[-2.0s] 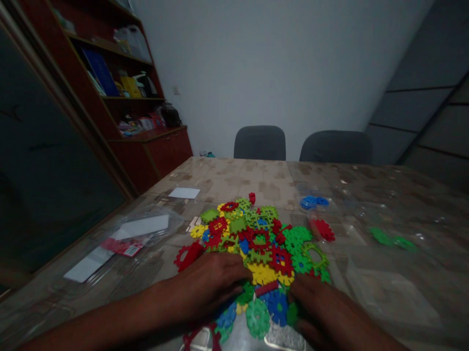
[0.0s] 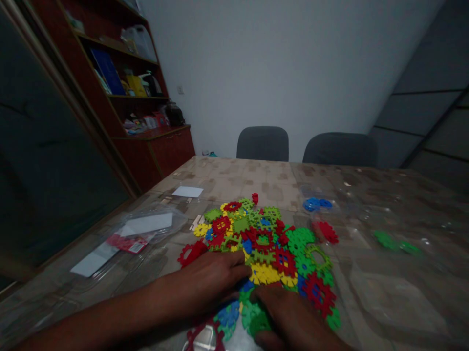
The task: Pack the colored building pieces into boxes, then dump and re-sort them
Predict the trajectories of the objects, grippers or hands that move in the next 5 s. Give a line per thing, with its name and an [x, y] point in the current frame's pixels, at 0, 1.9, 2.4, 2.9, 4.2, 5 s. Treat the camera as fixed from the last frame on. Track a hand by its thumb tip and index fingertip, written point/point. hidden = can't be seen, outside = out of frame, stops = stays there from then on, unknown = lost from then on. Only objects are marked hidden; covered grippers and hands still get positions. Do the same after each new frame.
bunch of green gear discs: [259, 322] [291, 278] [424, 219] [423, 226] [398, 242] [398, 242]
right hand: [269, 343]/[250, 301] [292, 276]/[291, 275] [422, 212]/[428, 218] [420, 217]/[428, 227] [276, 286]/[263, 274] [282, 286]/[277, 295]

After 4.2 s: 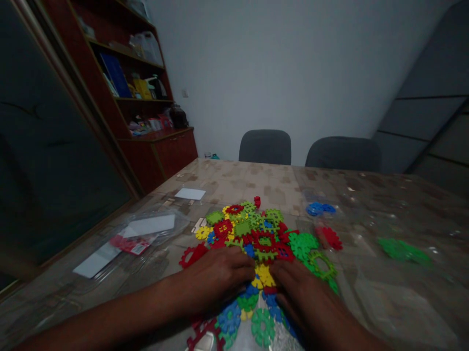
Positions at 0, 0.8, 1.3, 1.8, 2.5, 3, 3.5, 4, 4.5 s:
bunch of yellow gear discs: [265, 276] [266, 283] [280, 288] [296, 294] [261, 297] [261, 292] [260, 287] [265, 284] [260, 280]
left hand: [249, 283]/[257, 284] [252, 286]/[256, 285] [256, 308]/[264, 306] [254, 312]/[253, 314] [246, 277]/[248, 280] [247, 278]/[248, 281] [248, 279]/[246, 281] [245, 280]/[243, 284] [245, 285]/[244, 287]
right hand: [278, 293]/[264, 279] [284, 293]/[279, 302] unknown

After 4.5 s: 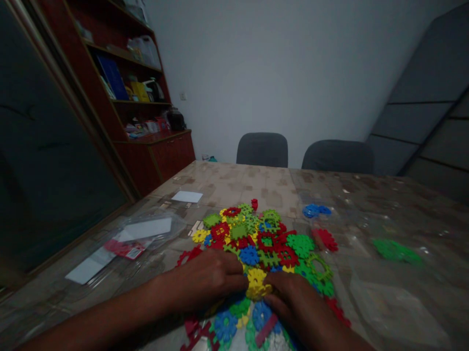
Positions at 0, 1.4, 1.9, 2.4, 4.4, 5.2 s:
bunch of yellow gear discs: [257, 283] [376, 205] [370, 209] [361, 215] stops
olive green lattice square: [269, 258] [269, 258] [269, 258] [269, 258] [266, 261] [322, 247]
left hand: [241, 289]/[241, 291] [253, 297]/[256, 302] [247, 276]/[252, 280] [238, 264]/[240, 268] [233, 266]/[243, 264] [237, 245]/[245, 231]
right hand: [265, 299]/[261, 304] [377, 195]/[375, 200] [354, 207]/[344, 209] [272, 314]/[258, 304] [277, 258]/[274, 265] [333, 245]/[333, 247]

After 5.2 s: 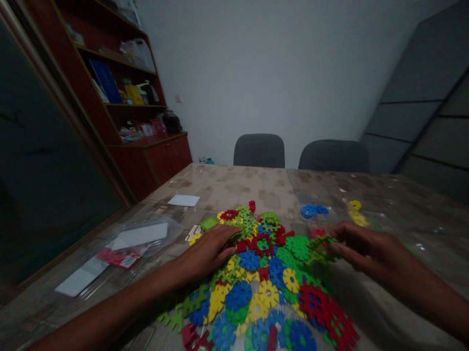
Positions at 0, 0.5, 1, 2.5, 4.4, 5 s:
olive green lattice square: [320, 248] [384, 291] [379, 310] [386, 310] [386, 310] hidden
olive green solid square: [235, 237] [238, 234] [239, 236] [255, 264] hidden [376, 299]
left hand: [235, 249]/[243, 234] [236, 247]/[234, 246] [234, 246]/[230, 247] [253, 265]/[253, 253] [307, 288]/[307, 257] [286, 273]/[287, 263]
right hand: [331, 245]/[331, 248] [392, 295]/[392, 298] [380, 296]/[367, 290] [313, 287]/[298, 278] unknown

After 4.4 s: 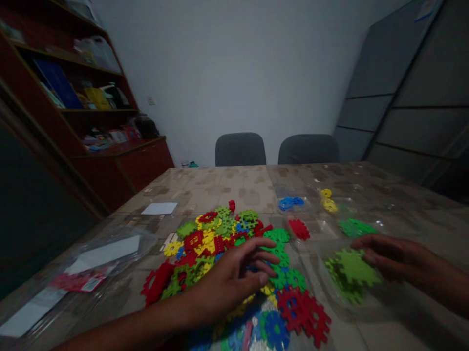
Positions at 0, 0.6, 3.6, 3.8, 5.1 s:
bunch of olive green open frames: hidden hidden [238, 259] [235, 271] [227, 265]
left hand: [275, 279]/[277, 249] [255, 269]/[260, 257] [200, 276]/[206, 275] [202, 278]/[206, 276] [182, 304]/[211, 275]

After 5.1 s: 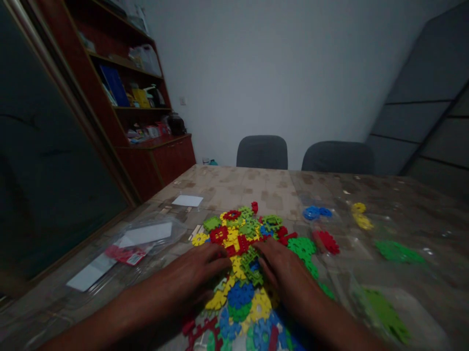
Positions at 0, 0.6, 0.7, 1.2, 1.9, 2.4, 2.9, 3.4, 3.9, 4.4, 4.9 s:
bunch of olive green open frames: [252, 265] [251, 274] [250, 268] [271, 296] [272, 301] [268, 316] [264, 322] [363, 284] [420, 306] [415, 320] [415, 320]
left hand: [210, 294]/[238, 272] [214, 293]/[239, 270] [215, 293]/[239, 268] [216, 290]/[238, 269] [216, 288]/[239, 269] [217, 290]/[239, 272] [217, 291]/[239, 273] [217, 289]/[239, 270] [223, 286]/[242, 270] [217, 291]/[239, 273] [226, 283]/[243, 273]
right hand: [261, 261]/[249, 252] [261, 270]/[255, 264] [263, 268]/[255, 261] [281, 290]/[279, 291] [284, 281]/[274, 263] [291, 333]/[262, 291] outside/[251, 301] [369, 306]/[344, 262] [427, 313]/[393, 281] [398, 291]/[376, 279] [296, 334]/[284, 324]

